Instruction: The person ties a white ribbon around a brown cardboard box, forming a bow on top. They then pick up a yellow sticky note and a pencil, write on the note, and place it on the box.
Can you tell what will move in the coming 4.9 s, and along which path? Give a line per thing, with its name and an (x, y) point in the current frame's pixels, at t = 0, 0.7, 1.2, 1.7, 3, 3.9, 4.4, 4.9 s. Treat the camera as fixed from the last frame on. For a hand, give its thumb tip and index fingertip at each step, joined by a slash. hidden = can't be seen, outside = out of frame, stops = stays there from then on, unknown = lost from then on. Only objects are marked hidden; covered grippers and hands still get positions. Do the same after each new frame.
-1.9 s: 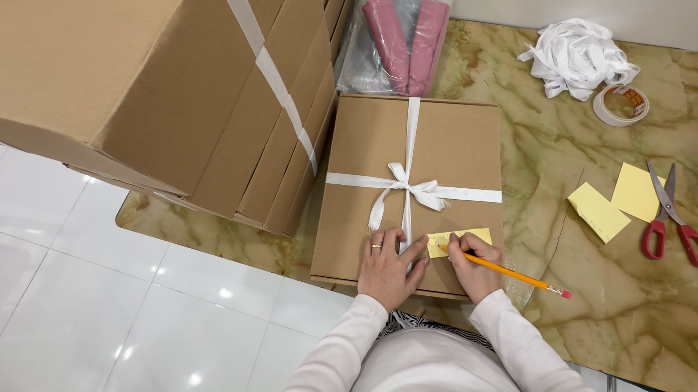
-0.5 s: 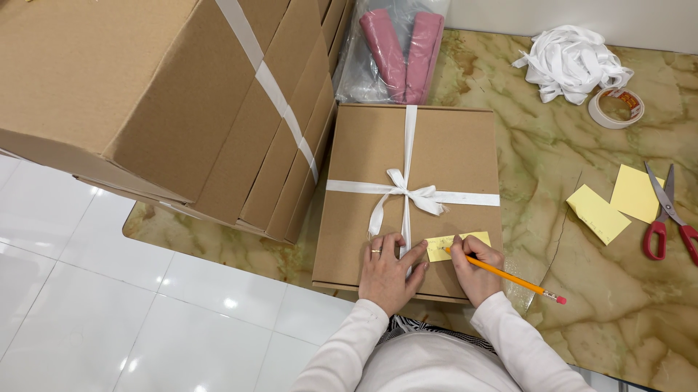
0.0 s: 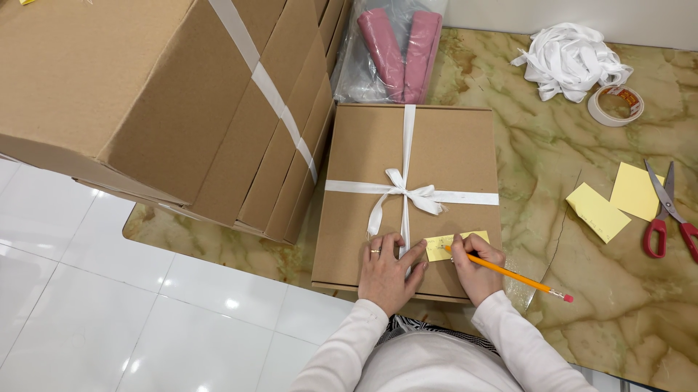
orange pencil with pink eraser: (508, 273) (519, 258) (532, 249) (533, 246) (552, 253) (563, 251) (565, 254) (556, 260)
right hand: (458, 238)/(464, 263) (463, 238)/(467, 260) (465, 239)/(471, 262) (464, 239)/(470, 263) (471, 237)/(476, 261) (476, 238)/(481, 262) (477, 237)/(482, 262) (481, 235)/(484, 261)

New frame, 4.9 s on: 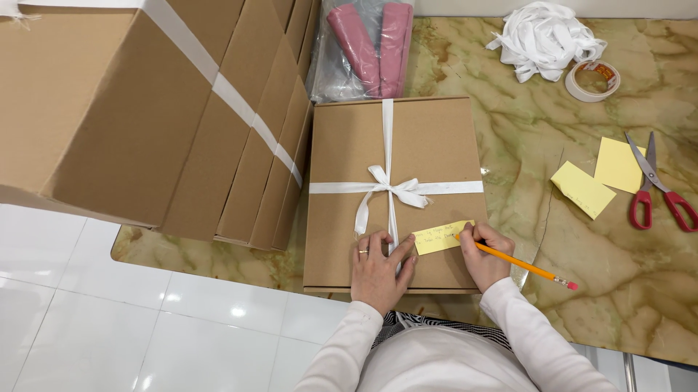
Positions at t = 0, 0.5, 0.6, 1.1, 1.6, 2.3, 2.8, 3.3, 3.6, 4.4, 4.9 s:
orange pencil with pink eraser: (515, 261) (499, 268) (496, 270) (487, 268) (546, 242) (517, 209) (517, 217) stops
yellow sticky note with handwriting: (443, 237) (442, 237) (443, 237) (443, 237) (444, 237) (446, 236) (450, 240) (434, 197) (445, 166) (405, 186) (391, 198)
left hand: (412, 258)/(412, 241) (412, 257)/(411, 240) (412, 257)/(411, 240) (411, 258)/(411, 240) (413, 255)/(409, 238) (415, 239)/(408, 235) (423, 242)/(418, 239) (405, 216)/(396, 206) (392, 202)/(374, 181) (391, 198)/(378, 191) (387, 200)/(377, 191)
right hand: (469, 226)/(474, 251) (472, 226)/(477, 250) (473, 226)/(478, 250) (466, 225)/(471, 248) (499, 209)/(504, 232) (503, 231)/(518, 230) (462, 238)/(465, 213) (453, 186)/(452, 179) (460, 154)/(465, 147) (412, 180)/(414, 172) (398, 181)/(409, 163)

